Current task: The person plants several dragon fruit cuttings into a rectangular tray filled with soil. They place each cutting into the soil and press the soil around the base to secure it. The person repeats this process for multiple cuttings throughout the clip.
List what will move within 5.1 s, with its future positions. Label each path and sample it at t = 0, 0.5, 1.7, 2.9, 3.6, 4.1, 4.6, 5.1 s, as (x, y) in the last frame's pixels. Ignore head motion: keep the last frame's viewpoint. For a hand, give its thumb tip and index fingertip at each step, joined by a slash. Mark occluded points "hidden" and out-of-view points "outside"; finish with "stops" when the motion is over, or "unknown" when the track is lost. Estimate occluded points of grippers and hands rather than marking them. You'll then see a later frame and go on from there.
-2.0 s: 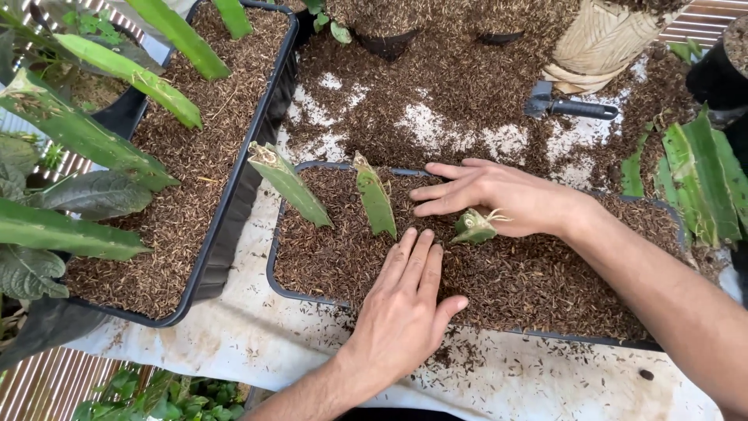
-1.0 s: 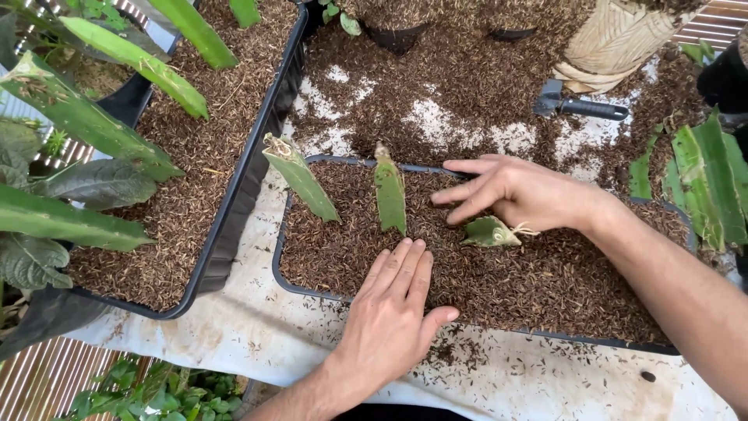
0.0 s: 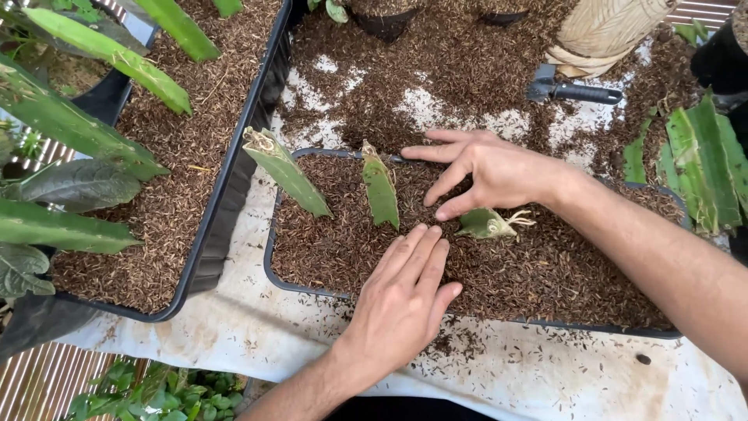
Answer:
narrow rectangular tray of soil: (473, 242) (473, 242) (473, 242) (453, 244) (433, 241) stops
left hand: (461, 288)/(445, 243) (456, 277)/(453, 251) (506, 315)/(508, 274) (541, 292)/(521, 228) (517, 290)/(494, 225) (504, 312)/(481, 247) (502, 313)/(476, 242) (503, 314)/(480, 246)
right hand: (445, 219)/(427, 207) (514, 206)/(495, 198) (514, 309)/(510, 266) (632, 250)/(628, 221) (528, 297)/(524, 254) (496, 289)/(501, 255) (498, 286)/(496, 250) (509, 294)/(500, 250)

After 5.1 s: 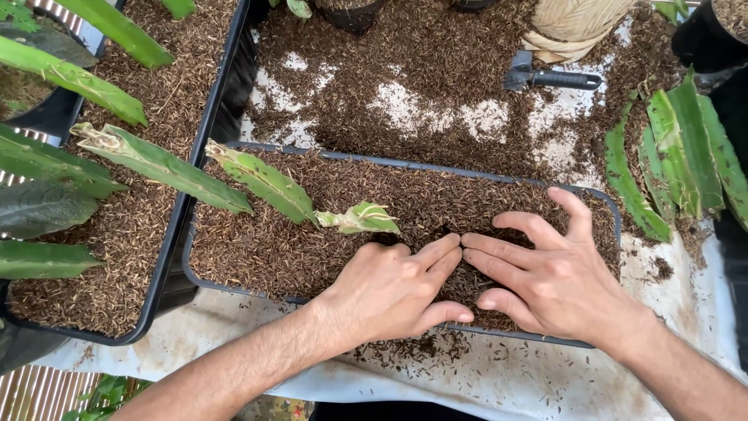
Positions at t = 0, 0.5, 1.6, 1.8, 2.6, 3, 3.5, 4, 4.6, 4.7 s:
left hand: (472, 318)/(450, 247) (468, 313)/(437, 248) (466, 317)/(429, 257) (478, 318)/(434, 260) (476, 315)/(421, 268) (476, 318)/(425, 268) (472, 322)/(431, 257) (473, 327)/(422, 263) (479, 323)/(413, 282) (475, 322)/(416, 272)
right hand: (476, 298)/(468, 252) (478, 292)/(468, 249) (471, 297)/(464, 253) (450, 292)/(462, 250) (440, 296)/(479, 265) (446, 297)/(459, 255) (461, 297)/(456, 255) (445, 295)/(487, 273) (445, 292)/(486, 272) (448, 296)/(490, 276)

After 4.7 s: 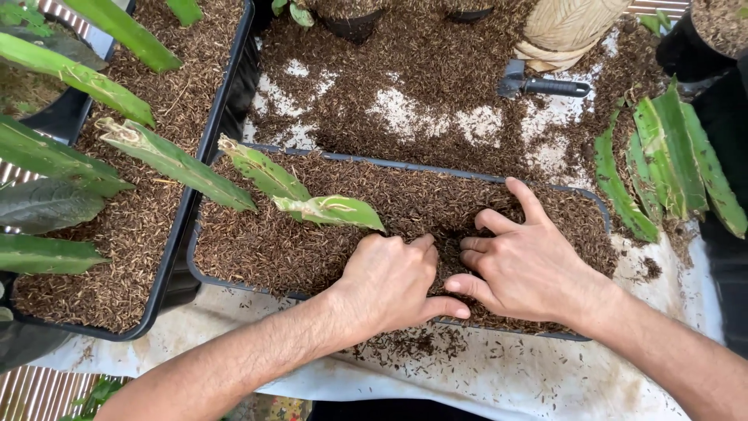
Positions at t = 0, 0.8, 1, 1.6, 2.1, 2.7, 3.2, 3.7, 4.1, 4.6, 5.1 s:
broad green dragon fruit cutting: (657, 153) (657, 153) (657, 153) (661, 136) (711, 75) (516, 168) (521, 195) (516, 215) (505, 201) (508, 202) (518, 189)
left hand: (471, 314)/(414, 268) (667, 143)/(668, 137) (686, 132)/(675, 139) (646, 124)/(620, 133) (744, 67)/(717, 98) (500, 218)/(510, 172) (487, 236)/(494, 187) (476, 242)/(495, 200) (471, 239)/(483, 192) (472, 242)/(484, 191) (477, 232)/(485, 184)
right hand: (446, 288)/(486, 271) outside (701, 142)/(702, 134) (673, 140)/(674, 139) (721, 91)/(722, 92) (490, 220)/(485, 194) (497, 234)/(497, 192) (494, 254)/(497, 213) (517, 265)/(529, 196) (530, 289)/(523, 223) (512, 309)/(516, 263)

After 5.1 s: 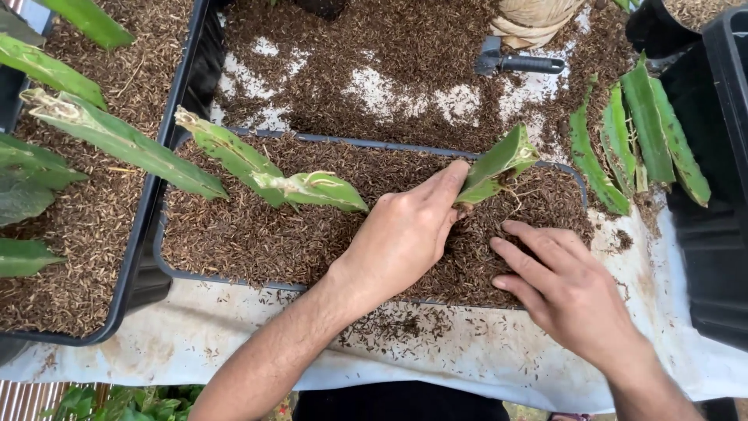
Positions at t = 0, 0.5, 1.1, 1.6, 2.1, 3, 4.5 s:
broad green dragon fruit cutting: (496, 166) (491, 159) (496, 174) (485, 183) (483, 190) (463, 223) (463, 223)
left hand: (457, 212)/(463, 162) (447, 205)/(459, 153) (451, 219)/(464, 162) (390, 289)/(412, 261) (411, 264)/(411, 240) (375, 264)/(355, 235) (407, 252)/(398, 211)
right hand: (493, 287)/(495, 241) (474, 267)/(468, 241) (477, 248)/(476, 243) (464, 213)/(467, 177) (477, 217)/(473, 183) (408, 212)/(377, 198) (453, 234)/(427, 203)

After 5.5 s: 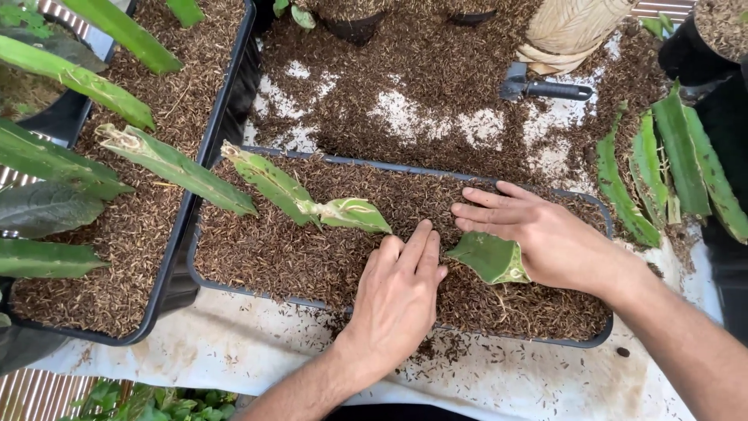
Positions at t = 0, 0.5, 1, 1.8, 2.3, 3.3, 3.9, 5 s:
left hand: (444, 270)/(431, 232) (440, 278)/(424, 241) (440, 273)/(433, 246) (448, 259)/(440, 237) (432, 270)/(435, 249) (429, 283)/(428, 257) (466, 302)/(466, 277) (568, 309)/(537, 236)
right hand: (527, 238)/(457, 227) (415, 230)/(380, 209) (477, 240)/(448, 224) (462, 266)/(460, 242) (471, 279)/(478, 262) (479, 305)/(473, 281) (499, 258)/(491, 257) (606, 277)/(600, 236)

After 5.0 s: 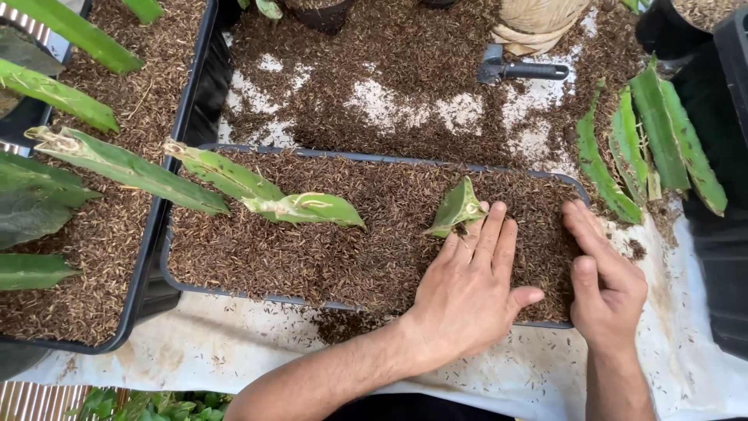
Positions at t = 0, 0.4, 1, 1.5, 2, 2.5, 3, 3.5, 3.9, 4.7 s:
left hand: (541, 292)/(510, 220) (521, 286)/(494, 217) (512, 293)/(493, 225) (512, 310)/(485, 240) (512, 309)/(484, 237) (512, 310)/(489, 235) (512, 312)/(454, 259) (518, 315)/(452, 273) (523, 326)/(463, 264) (515, 318)/(445, 285)
right hand: (576, 258)/(571, 217) (555, 254)/(549, 218) (518, 293)/(501, 241) (511, 283)/(501, 247) (520, 282)/(502, 251) (528, 285)/(505, 248) (525, 285)/(504, 250) (511, 282)/(502, 253) (516, 289)/(497, 249) (503, 287)/(509, 260)

